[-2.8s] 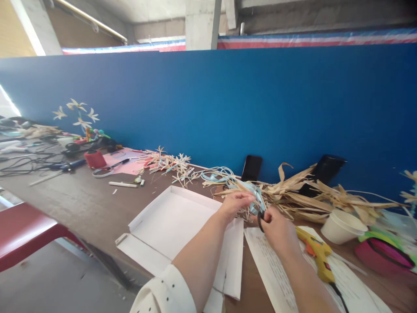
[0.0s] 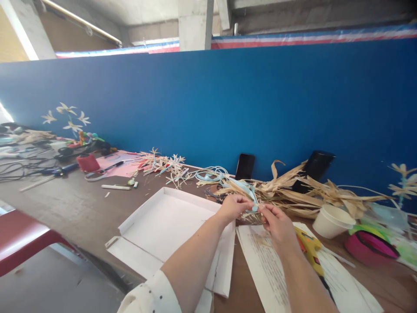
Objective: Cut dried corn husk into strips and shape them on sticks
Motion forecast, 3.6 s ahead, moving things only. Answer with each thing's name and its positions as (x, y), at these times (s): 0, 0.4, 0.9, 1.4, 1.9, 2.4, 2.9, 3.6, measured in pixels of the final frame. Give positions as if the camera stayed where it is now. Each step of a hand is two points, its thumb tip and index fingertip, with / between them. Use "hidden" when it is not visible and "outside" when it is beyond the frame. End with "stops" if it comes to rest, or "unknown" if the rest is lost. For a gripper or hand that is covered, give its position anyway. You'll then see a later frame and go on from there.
small corn husk strip: (256, 205) (257, 207) (257, 208) (269, 206) (275, 206) (251, 228) (258, 216) (258, 216)
left hand: (255, 204)/(252, 206) (259, 208)/(255, 211) (258, 209)/(254, 211) (253, 207)/(251, 210) (237, 195)/(238, 198) (224, 181)/(226, 183) (223, 205)/(224, 205) (227, 209)/(227, 210)
right hand: (259, 206)/(260, 206) (260, 204)/(260, 205) (260, 205)/(259, 206) (272, 204)/(272, 208) (275, 202)/(281, 201) (250, 227)/(257, 233) (256, 214)/(258, 221) (258, 216)/(257, 219)

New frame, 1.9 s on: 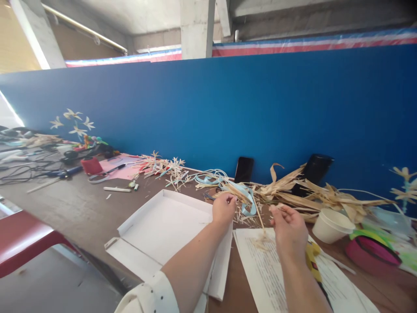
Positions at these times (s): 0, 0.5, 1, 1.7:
small corn husk strip: (272, 209) (248, 230) (255, 219) (256, 219)
left hand: (235, 197)/(236, 201) (222, 183)/(223, 186) (220, 207)/(221, 207) (224, 212)/(224, 213)
right hand: (272, 205)/(279, 204) (247, 230)/(254, 236) (254, 217)/(256, 224) (256, 219)/(255, 222)

